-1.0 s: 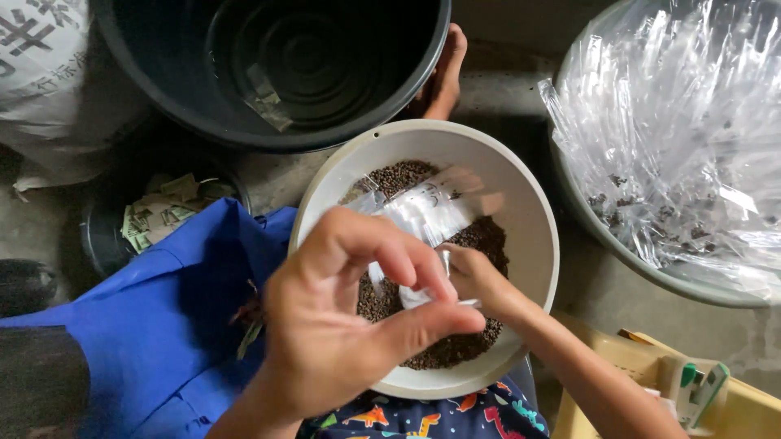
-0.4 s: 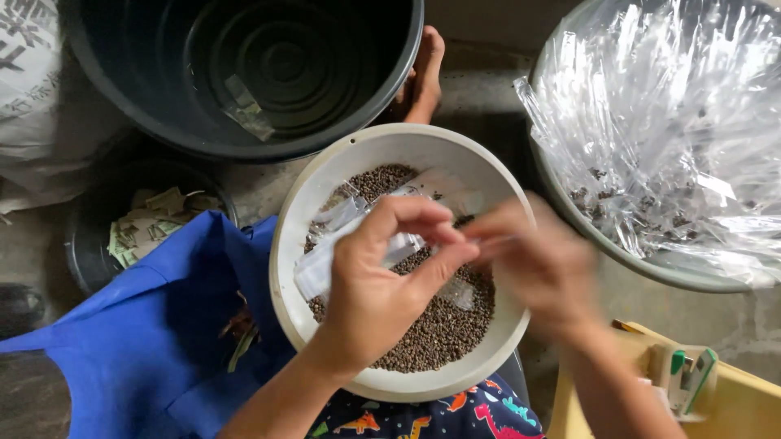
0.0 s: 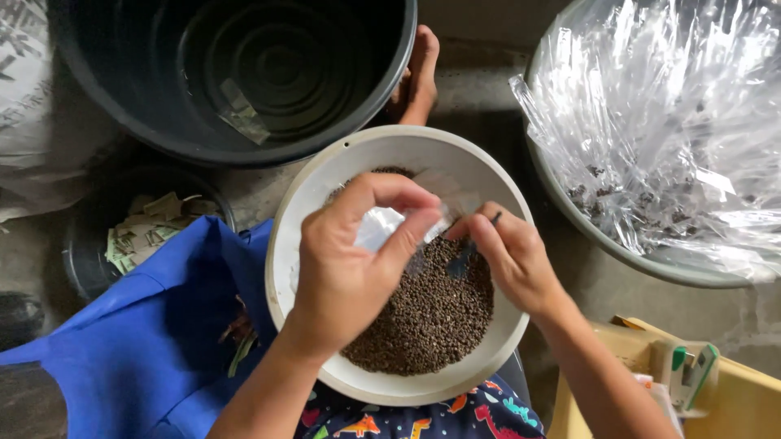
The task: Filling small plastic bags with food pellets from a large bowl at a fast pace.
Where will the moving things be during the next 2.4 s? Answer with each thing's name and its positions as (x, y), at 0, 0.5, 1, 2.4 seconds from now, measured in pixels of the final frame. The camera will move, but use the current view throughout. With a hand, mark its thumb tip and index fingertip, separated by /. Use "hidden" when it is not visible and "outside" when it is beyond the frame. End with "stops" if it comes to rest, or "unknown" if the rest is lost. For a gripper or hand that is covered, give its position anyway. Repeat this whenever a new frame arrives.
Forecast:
small clear plastic bag: (436, 228) (456, 250) (466, 259) (451, 248)
small blue scoop: (464, 256) (487, 233) (551, 209) hidden
left hand: (437, 221)/(428, 202) (465, 263)/(452, 246) (484, 261)/(476, 234) (466, 252)/(475, 220)
right hand: (474, 221)/(455, 239) (502, 205)/(486, 224) (590, 208)/(566, 204) (446, 261)/(455, 252)

